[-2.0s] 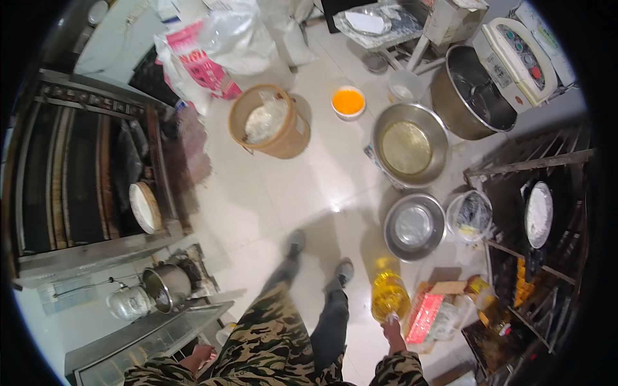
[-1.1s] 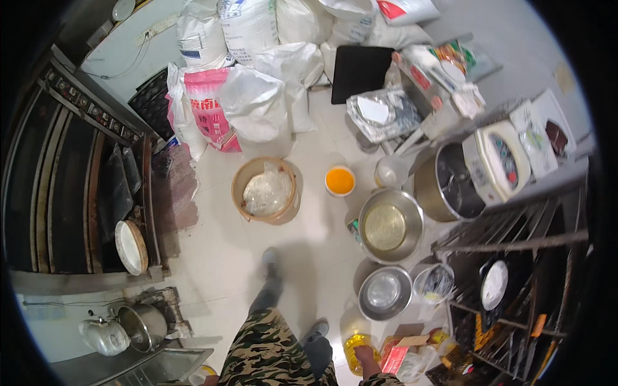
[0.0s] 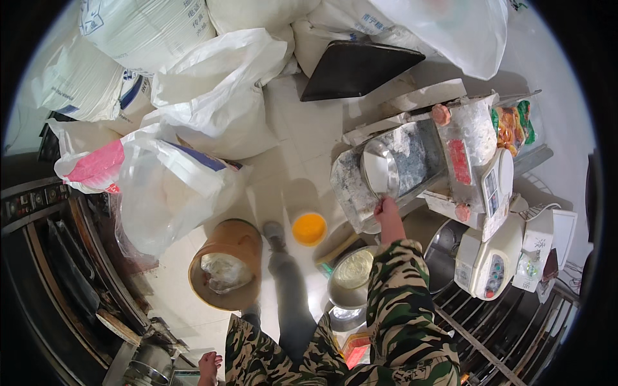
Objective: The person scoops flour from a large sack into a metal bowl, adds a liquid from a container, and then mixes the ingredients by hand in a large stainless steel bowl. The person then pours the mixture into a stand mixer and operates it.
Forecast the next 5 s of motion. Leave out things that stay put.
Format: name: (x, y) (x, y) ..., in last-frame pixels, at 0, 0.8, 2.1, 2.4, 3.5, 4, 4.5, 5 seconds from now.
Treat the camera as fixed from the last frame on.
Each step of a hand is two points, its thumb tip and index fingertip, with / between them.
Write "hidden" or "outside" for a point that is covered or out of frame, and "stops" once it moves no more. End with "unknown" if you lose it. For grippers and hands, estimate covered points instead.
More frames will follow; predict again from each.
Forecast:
shallow round metal pan: (380, 170) (260, 185) (191, 197) (182, 206) (177, 232) (322, 305) (363, 286) (366, 300)
left hand: (213, 354)/(214, 354) (153, 259)/(139, 257) (140, 224)/(155, 243) (146, 235)/(158, 253) (138, 242)/(151, 249) (173, 303)/(182, 317) (196, 357)/(202, 366) (206, 352)/(211, 360)
right hand: (382, 195)/(381, 198) (324, 225)/(324, 190) (238, 205)/(238, 185) (227, 210)/(232, 186) (236, 239)/(236, 232) (328, 312)/(332, 314) (365, 295)/(368, 290) (373, 308)/(376, 309)

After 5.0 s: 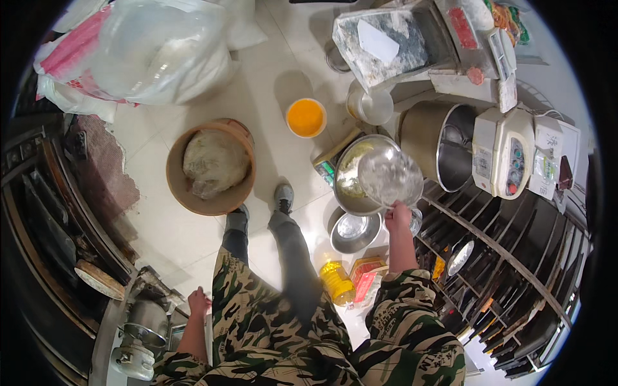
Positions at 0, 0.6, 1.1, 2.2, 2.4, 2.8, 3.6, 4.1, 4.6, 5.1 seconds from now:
shallow round metal pan: (390, 178) (179, 32) (171, 73) (336, 146) (374, 186) (381, 207) (392, 204) (352, 130) (220, 47) (257, 94)
left hand: (197, 286)/(204, 296) (144, 75)/(142, 92) (142, 103)/(150, 112) (145, 197)/(156, 197) (168, 258)/(177, 264) (183, 266)/(190, 271) (186, 269)/(193, 274) (194, 266)/(200, 271) (185, 278)/(194, 280) (178, 264)/(186, 268)
right hand: (393, 203)/(396, 204) (232, 41)/(226, 18) (180, 78)/(185, 66) (342, 187)/(346, 184) (374, 207)/(377, 208) (377, 223)/(378, 225) (386, 221)/(387, 222) (356, 174)/(360, 172) (243, 72)/(250, 60) (280, 143)/(288, 134)

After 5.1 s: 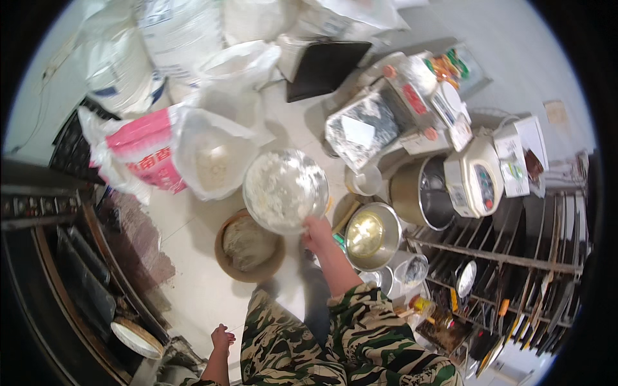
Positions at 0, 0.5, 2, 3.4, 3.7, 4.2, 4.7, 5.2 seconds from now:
shallow round metal pan: (286, 191) (390, 270) (390, 216) hidden hidden hidden hidden hidden
white sugar sack with green stripe: (348, 15) (348, 15) outside outside outside outside outside outside
left hand: (221, 324)/(228, 328) (237, 318)/(241, 323) outside outside outside outside outside outside
right hand: (305, 222)/(309, 215) (388, 285)/(389, 284) (386, 247)/(388, 250) outside (321, 20)/(317, 17) (312, 40)/(311, 37) (339, 14)/(341, 13) (355, 1)/(359, 0)

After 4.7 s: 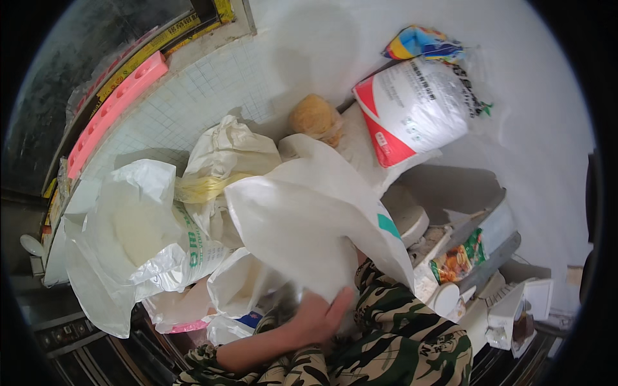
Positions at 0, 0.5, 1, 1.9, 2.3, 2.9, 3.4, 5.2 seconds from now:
shallow round metal pan: hidden hidden (322, 258) (322, 310) (322, 282) (317, 320) outside outside
large stainless steel mixing bowl: (378, 355) (378, 355) (378, 355) (378, 355) (378, 355) (378, 355) (378, 355) (352, 351)
white sugar sack with green stripe: (319, 217) (297, 243) (277, 257) (297, 278) (306, 269) (310, 275) (338, 328) hidden
left hand: (348, 290)/(346, 293) (302, 306)/(297, 307) (269, 309)/(270, 299) (262, 327)/(269, 333) (275, 309)/(282, 320) (265, 298)/(267, 304) (272, 363)/(284, 345) outside
right hand: (334, 210)/(338, 199) (342, 236)/(350, 221) (336, 274)/(346, 259) (331, 338)/(336, 329) (334, 305)/(339, 292) (328, 345)/(332, 335) outside (338, 379)/(339, 376)

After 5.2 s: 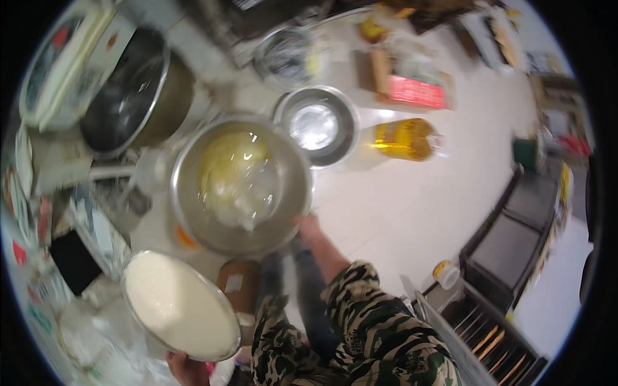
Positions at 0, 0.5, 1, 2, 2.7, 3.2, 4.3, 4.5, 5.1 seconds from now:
shallow round metal pan: (181, 305) (279, 259) (518, 151) (564, 144) (567, 143) (565, 149) (565, 199) (558, 211) (499, 251)
large stainless steel mixing bowl: (242, 185) (383, 223) (495, 230) (546, 203) (557, 206) (553, 210) hidden hidden hidden
left hand: (181, 348)/(178, 332) (224, 378)/(233, 368) (528, 199)/(520, 181) (569, 150)/(565, 145) (572, 150)/(570, 147) (572, 163)/(569, 159) (560, 217)/(558, 211) (551, 231)/(550, 226) (500, 302)/(493, 294)
right hand: (293, 217)/(292, 212) (416, 305)/(414, 299) (491, 287)/(490, 285) (548, 236)/(545, 236) (554, 225)/(553, 226) (551, 229)/(549, 230) (565, 189)/(562, 191) (559, 199)/(555, 201) (515, 223)/(514, 225)

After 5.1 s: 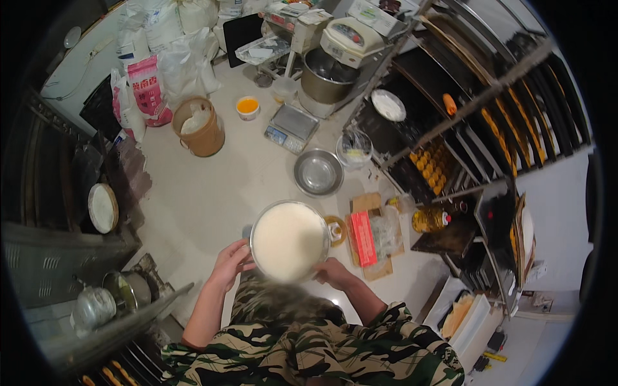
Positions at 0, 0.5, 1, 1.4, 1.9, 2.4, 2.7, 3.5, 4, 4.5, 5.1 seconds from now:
shallow round metal pan: (290, 241) (288, 149) (294, 131) (296, 132) (296, 132) (294, 128) (282, 102) (240, 18) outside outside outside
left hand: (248, 248)/(252, 245) (285, 202)/(279, 207) (306, 170)/(299, 172) (307, 160)/(299, 163) (304, 156)/(298, 160) (299, 159)/(293, 166) (247, 122)/(247, 132) (193, 36)/(199, 41) outside outside outside
right hand: (315, 266)/(312, 272) (288, 171)/(286, 172) (293, 146)/(290, 146) (290, 145)/(287, 148) (295, 145)/(291, 147) (296, 146)/(295, 146) (295, 116)/(293, 118) (254, 23)/(251, 25) outside outside outside

